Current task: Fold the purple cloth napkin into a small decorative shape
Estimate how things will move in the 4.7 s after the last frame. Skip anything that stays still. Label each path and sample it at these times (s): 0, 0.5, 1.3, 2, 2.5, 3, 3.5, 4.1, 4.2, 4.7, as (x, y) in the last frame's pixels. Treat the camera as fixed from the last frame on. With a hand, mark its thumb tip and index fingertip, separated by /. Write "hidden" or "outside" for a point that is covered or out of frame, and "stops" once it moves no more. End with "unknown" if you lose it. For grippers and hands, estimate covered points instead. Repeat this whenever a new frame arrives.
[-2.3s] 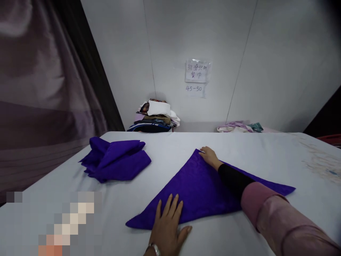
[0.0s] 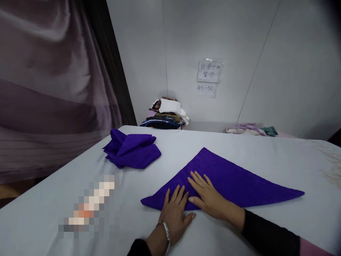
purple triangular cloth napkin: (215, 182) (215, 182) (220, 190) (220, 191) (221, 191) (221, 191) (220, 192) (219, 187) stops
left hand: (195, 215)/(190, 193) (192, 213)/(184, 191) (145, 204)/(146, 204) (144, 204)/(145, 210) (145, 205)/(143, 211) (145, 207)/(142, 212) (143, 203)/(142, 200) (177, 211)/(169, 189) (175, 212)/(166, 190) (153, 213)/(144, 196)

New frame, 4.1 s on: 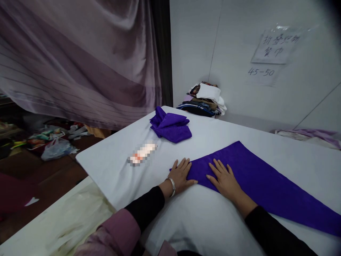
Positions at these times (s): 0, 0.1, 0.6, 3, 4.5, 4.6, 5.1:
left hand: (197, 182)/(193, 164) (195, 181)/(191, 163) (178, 175)/(173, 161) (206, 175)/(202, 160) unknown

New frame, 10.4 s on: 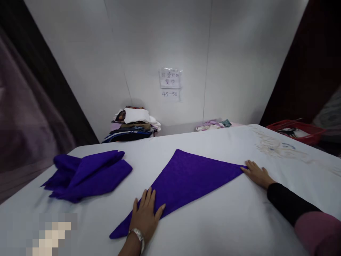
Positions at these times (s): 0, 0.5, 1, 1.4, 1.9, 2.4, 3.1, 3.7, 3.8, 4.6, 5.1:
purple triangular cloth napkin: (185, 180) (185, 180) (185, 180) (185, 180) (185, 180) (185, 180) (185, 180) (185, 180) (185, 180) (185, 180) (189, 188)
right hand: (244, 171)/(240, 167) (205, 180)/(201, 166) (176, 166)/(178, 157) (173, 162)/(175, 155) (172, 163)/(174, 155) (173, 162)/(175, 155) (171, 179)/(170, 167) (173, 177)/(171, 168) stops

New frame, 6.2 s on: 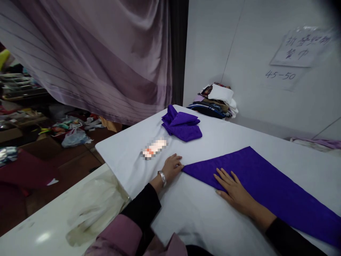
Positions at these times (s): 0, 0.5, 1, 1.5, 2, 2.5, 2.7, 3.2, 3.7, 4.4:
left hand: (182, 166)/(182, 168) (182, 168)/(181, 169) (199, 169)/(201, 161) (210, 180)/(208, 164) unknown
right hand: (217, 192)/(212, 175) (214, 194)/(210, 176) (205, 199)/(202, 175) (219, 204)/(216, 178) (312, 227)/(312, 207) outside outside (247, 180)/(246, 165) (239, 156)/(241, 149) (248, 147)/(253, 144)

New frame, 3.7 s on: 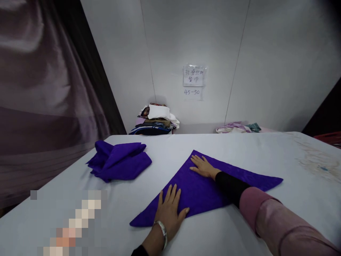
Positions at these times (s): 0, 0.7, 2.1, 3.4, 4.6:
right hand: (190, 167)/(191, 158) (194, 154)/(197, 149) (270, 177)/(266, 171) unknown

